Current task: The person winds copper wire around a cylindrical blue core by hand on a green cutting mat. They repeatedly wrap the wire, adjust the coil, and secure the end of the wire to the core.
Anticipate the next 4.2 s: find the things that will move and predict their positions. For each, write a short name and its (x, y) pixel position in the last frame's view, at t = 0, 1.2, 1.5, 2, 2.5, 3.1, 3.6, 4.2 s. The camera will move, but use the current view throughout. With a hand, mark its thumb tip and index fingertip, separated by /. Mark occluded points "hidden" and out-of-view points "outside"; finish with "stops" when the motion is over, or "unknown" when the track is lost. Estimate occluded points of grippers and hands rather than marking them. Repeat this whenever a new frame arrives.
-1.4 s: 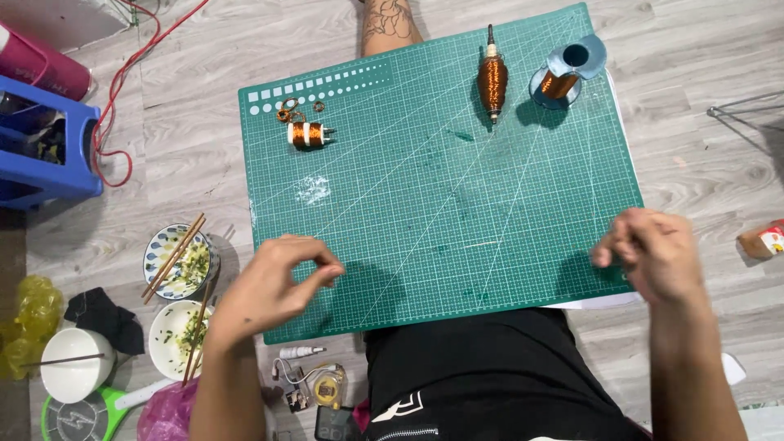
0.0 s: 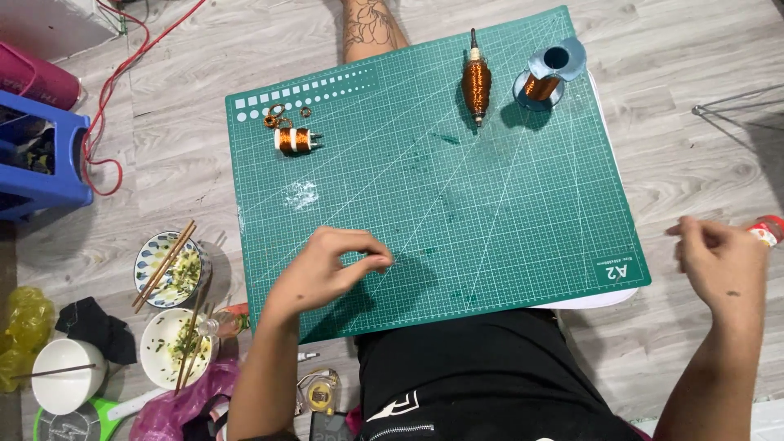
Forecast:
blue spool of copper wire: (546, 78) (546, 78) (545, 73) (579, 55) (504, 113) (510, 101) (492, 101) (417, 134)
left hand: (386, 263)/(392, 261) (436, 200)/(410, 227) (418, 423)/(388, 410) (350, 440)/(317, 433) outside (491, 149)/(467, 84) (501, 127)/(490, 92) (435, 146)/(428, 129)
right hand: (689, 222)/(676, 238) (556, 89)/(596, 89) (519, 74)/(576, 51) (563, 45)/(598, 52) (498, 124)/(528, 106) (526, 91)/(563, 92) (512, 120)/(539, 103) (510, 98)/(499, 115)

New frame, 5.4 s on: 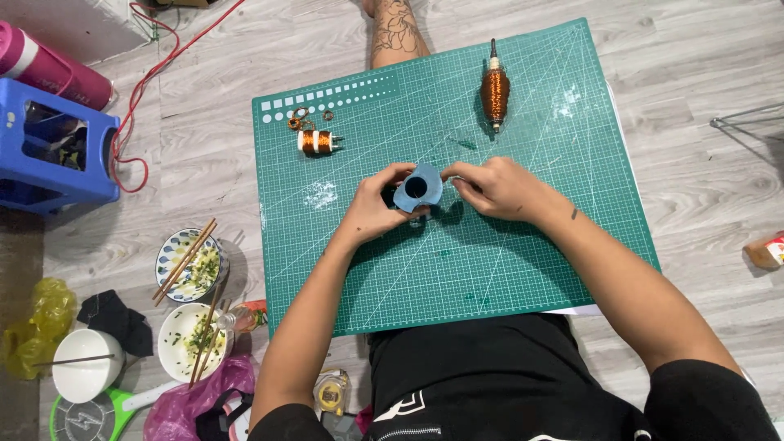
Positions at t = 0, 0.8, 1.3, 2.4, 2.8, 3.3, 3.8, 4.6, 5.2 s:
left hand: (430, 213)/(420, 171) (438, 210)/(436, 166) (444, 207)/(446, 201) (443, 211)/(445, 202) (434, 201)/(438, 196) (426, 200)/(427, 190) (413, 194)/(420, 182) (427, 197)/(428, 156) (414, 182)/(421, 152)
right hand: (458, 179)/(451, 179) (463, 197)/(462, 202) (461, 208)/(460, 210) (452, 205)/(447, 208) (451, 202)/(446, 202) (460, 190)/(456, 189) (468, 190)/(473, 191) (466, 192)/(466, 192) (466, 198)/(466, 200)

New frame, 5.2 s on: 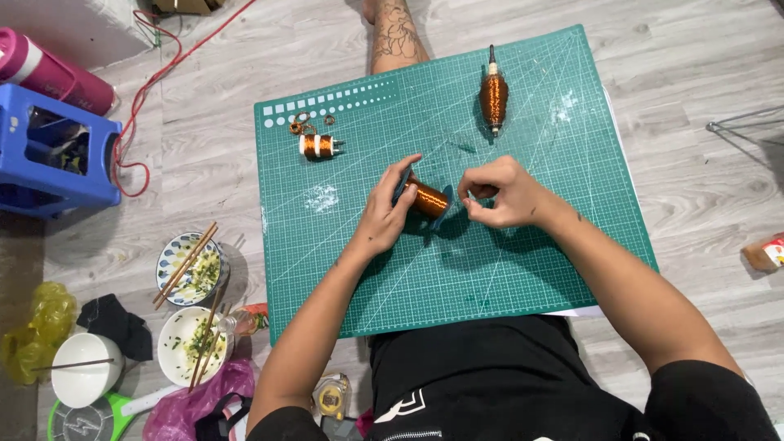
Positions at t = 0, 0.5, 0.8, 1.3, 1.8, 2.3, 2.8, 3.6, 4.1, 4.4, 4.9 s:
blue spool of copper wire: (425, 198) (430, 203) (429, 203) (431, 203) (433, 198) (441, 195) stops
left hand: (414, 186)/(422, 157) (424, 222)/(419, 180) (431, 221)/(422, 177) (438, 221)/(430, 182) (440, 212)/(424, 174) (438, 221)/(426, 170) (430, 215)/(429, 163) (419, 209)/(423, 184) (416, 204)/(419, 190) (413, 199)/(415, 183) (416, 205)/(421, 185)
right hand: (465, 202)/(466, 205) (463, 204)/(458, 206) (455, 201)/(454, 199) (455, 195)/(453, 195) (447, 229)/(443, 180) (446, 209)/(449, 179) (448, 212)/(451, 189) (455, 186)/(489, 178) (445, 213)/(464, 192) (446, 214)/(465, 193) (448, 213)/(478, 201)

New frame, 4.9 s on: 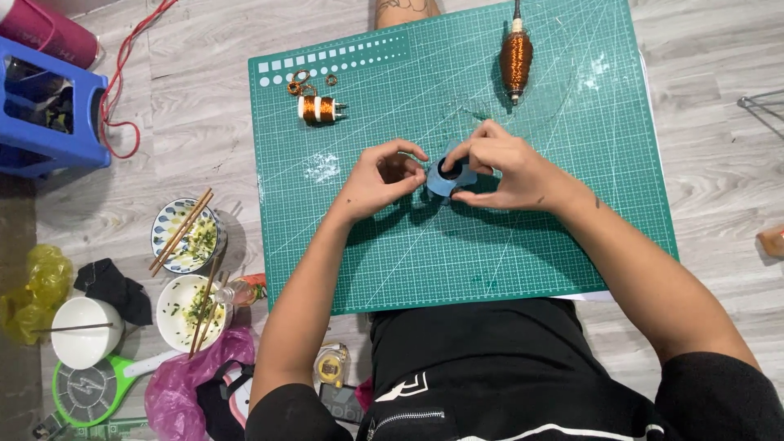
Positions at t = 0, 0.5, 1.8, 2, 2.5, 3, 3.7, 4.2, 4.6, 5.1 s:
blue spool of copper wire: (450, 175) (450, 175) (449, 175) (440, 165) (416, 147) (422, 149) (430, 159) (423, 156) (427, 156) (421, 150)
left hand: (420, 181)/(425, 158) (420, 191)/(433, 155) (457, 188)/(453, 150) (448, 182)/(433, 143) (390, 142)/(405, 146) (399, 141)/(414, 153) (406, 148)/(419, 159) (396, 139)/(409, 165) (411, 149)/(422, 154) (408, 146)/(416, 134)
right hand: (455, 191)/(489, 178) (462, 183)/(496, 183) (511, 136)/(526, 167) (502, 145)/(526, 158) (470, 163)/(503, 172) (448, 178)/(440, 164) (448, 198)/(445, 196) (446, 204)/(441, 192) (442, 200)/(444, 182) (450, 181)/(441, 163)

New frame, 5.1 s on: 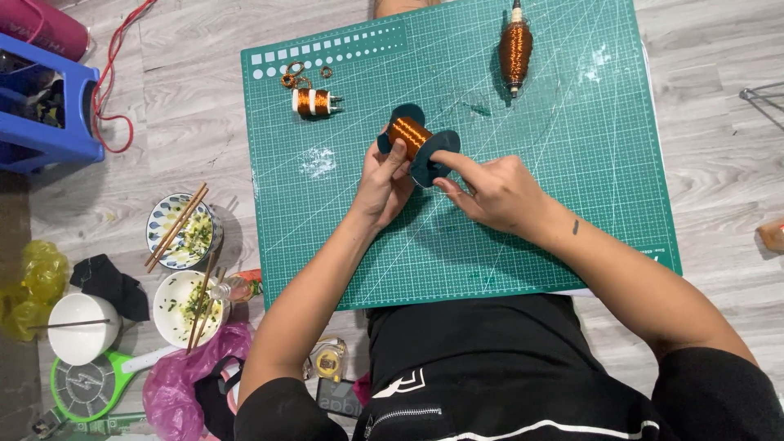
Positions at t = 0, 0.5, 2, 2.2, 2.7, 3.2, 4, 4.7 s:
blue spool of copper wire: (416, 143) (420, 145) (382, 123) (368, 117) (340, 109) (354, 115) (381, 126) (406, 145)
left hand: (402, 140)/(411, 127) (418, 147)/(400, 115) (396, 128)/(349, 91) (371, 119)/(337, 92) (330, 113)/(330, 92) (341, 115)/(344, 91) (374, 130)/(366, 91) (405, 160)/(376, 99)
right hand: (446, 175)/(436, 157) (444, 186)/(441, 187) (477, 165)/(468, 179) (482, 177)/(476, 190) (492, 165)/(461, 126) (468, 192)/(434, 164) (465, 147)/(453, 135) (437, 186)/(445, 156)

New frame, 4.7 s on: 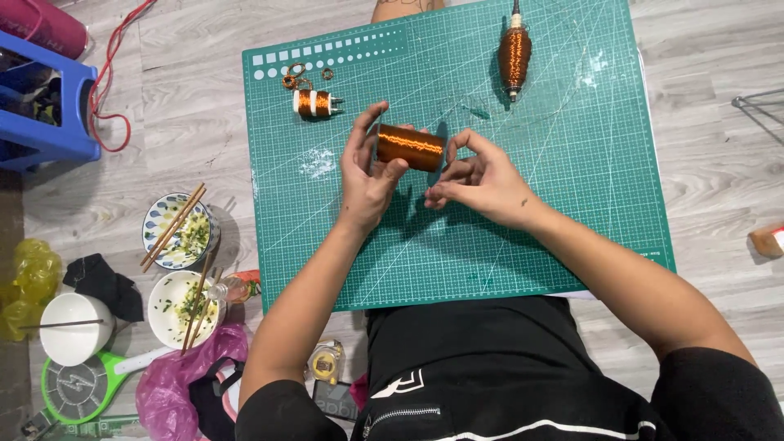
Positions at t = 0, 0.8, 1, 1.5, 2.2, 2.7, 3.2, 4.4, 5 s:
blue spool of copper wire: (410, 148) (427, 155) (425, 155) (418, 158) (387, 137) (380, 135) (375, 142) (380, 162) (372, 148)
left hand: (409, 162)/(382, 102) (438, 175)/(393, 148) (435, 172)/(400, 153) (421, 166)/(434, 152) (402, 144)/(366, 94) (394, 134)/(362, 90) (388, 129)/(372, 108) (394, 172)/(375, 118) (393, 154)/(358, 123)
right hand: (439, 189)/(448, 160) (462, 152)/(462, 142) (465, 152)/(478, 139) (448, 173)/(439, 170) (519, 184)/(500, 203) (534, 145)/(512, 168) (568, 105)/(543, 122) (607, 48)/(586, 60) (641, 71)/(568, 62)

